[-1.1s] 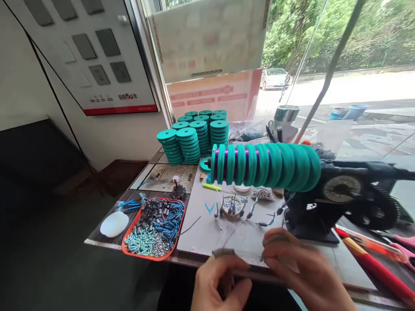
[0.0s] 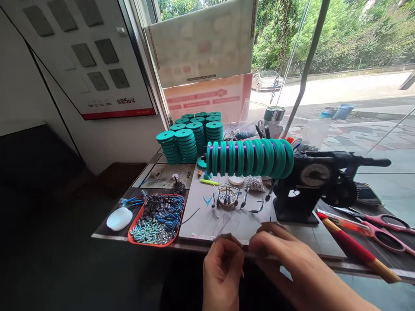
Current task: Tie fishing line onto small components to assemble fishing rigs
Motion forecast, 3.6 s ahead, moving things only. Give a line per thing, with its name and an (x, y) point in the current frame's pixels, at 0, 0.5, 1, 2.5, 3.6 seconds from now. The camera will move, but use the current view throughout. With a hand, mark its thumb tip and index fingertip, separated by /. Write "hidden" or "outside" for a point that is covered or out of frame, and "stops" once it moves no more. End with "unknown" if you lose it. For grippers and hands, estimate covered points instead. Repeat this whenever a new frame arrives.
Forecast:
fishing line rig with small dark components: hidden hidden hidden (250, 243) (254, 254)
left hand: (245, 249)/(243, 261) (246, 261)/(245, 274) (250, 264)/(244, 274) (248, 271)/(232, 262) (246, 279)/(253, 301)
right hand: (257, 250)/(255, 263) (255, 262)/(256, 275) (253, 263)/(260, 285) (247, 270)/(247, 281) (246, 279)/(248, 291)

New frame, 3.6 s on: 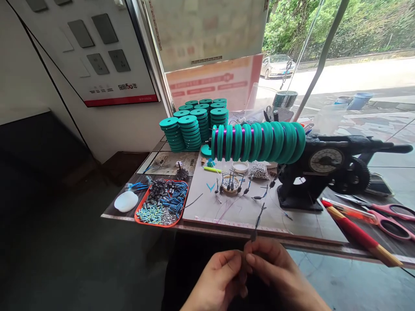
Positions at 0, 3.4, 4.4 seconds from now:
fishing line rig with small dark components: (254, 234) (244, 235) (246, 234)
left hand: (245, 255)/(251, 274) (235, 266)/(238, 282) (236, 264)/(239, 278)

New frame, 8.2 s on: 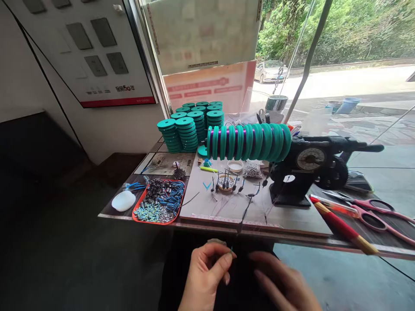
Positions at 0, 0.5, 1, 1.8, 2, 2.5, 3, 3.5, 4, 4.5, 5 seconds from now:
fishing line rig with small dark components: (240, 227) (247, 228) (244, 231) (252, 237) (254, 238) hidden hidden hidden (251, 235) stops
left hand: (236, 253)/(236, 256) (243, 254)/(245, 263) (246, 263)/(248, 266) (252, 266)/(249, 269) (250, 267)/(249, 271) (233, 244)/(237, 254) (227, 250)/(238, 251) (242, 259)/(242, 263) (249, 271)/(244, 266) (244, 261)/(248, 272) (220, 249)/(227, 244)
right hand: (257, 273)/(248, 260) (248, 248)/(235, 239) (250, 249)/(241, 251) (253, 265)/(247, 261) (271, 282)/(253, 271) (226, 241)/(230, 248) (230, 229)/(230, 239) (247, 240)/(240, 241) (259, 273)/(250, 275) (260, 283)/(261, 308) (212, 229)/(214, 235)

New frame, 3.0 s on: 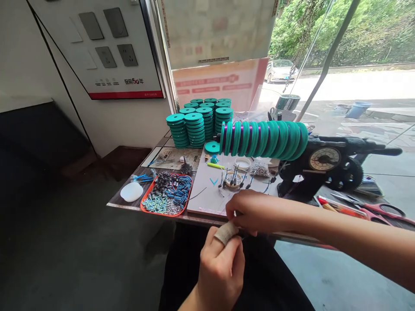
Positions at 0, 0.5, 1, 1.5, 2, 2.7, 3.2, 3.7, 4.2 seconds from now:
left hand: (235, 241)/(247, 243) (250, 251)/(250, 255) (257, 262)/(252, 258) (251, 254)/(255, 263) (229, 240)/(235, 236) (246, 254)/(239, 245) (244, 252)/(248, 260) (231, 245)/(239, 243) (246, 251)/(243, 252)
right hand: (238, 222)/(237, 232) (257, 233)/(249, 234) (267, 265)/(257, 267) (269, 274)/(268, 298) (222, 220)/(224, 227) (274, 283)/(246, 273) (246, 277)/(252, 296) (225, 232)/(230, 239) (242, 232)/(235, 236)

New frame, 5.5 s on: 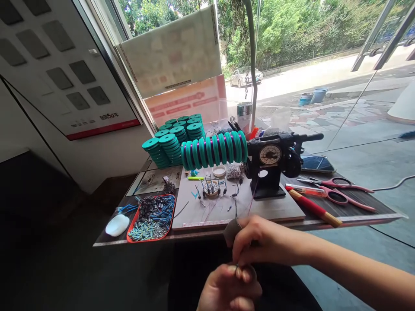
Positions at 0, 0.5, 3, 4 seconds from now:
fishing line rig with small dark components: (236, 214) (236, 217) (231, 225) hidden
right hand: (238, 266)/(235, 269) (239, 271)/(239, 276) (243, 217)/(246, 228) (245, 210)/(247, 218)

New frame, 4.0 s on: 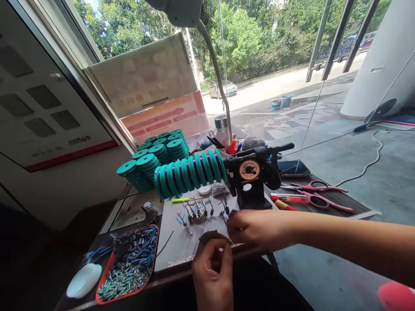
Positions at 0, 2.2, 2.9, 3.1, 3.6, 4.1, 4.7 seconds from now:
fishing line rig with small dark components: hidden hidden (225, 264) (227, 267) (239, 271) (234, 274) (226, 275)
right hand: (236, 240)/(239, 250) (228, 241)/(231, 250) outside outside outside outside (194, 288)/(200, 293)

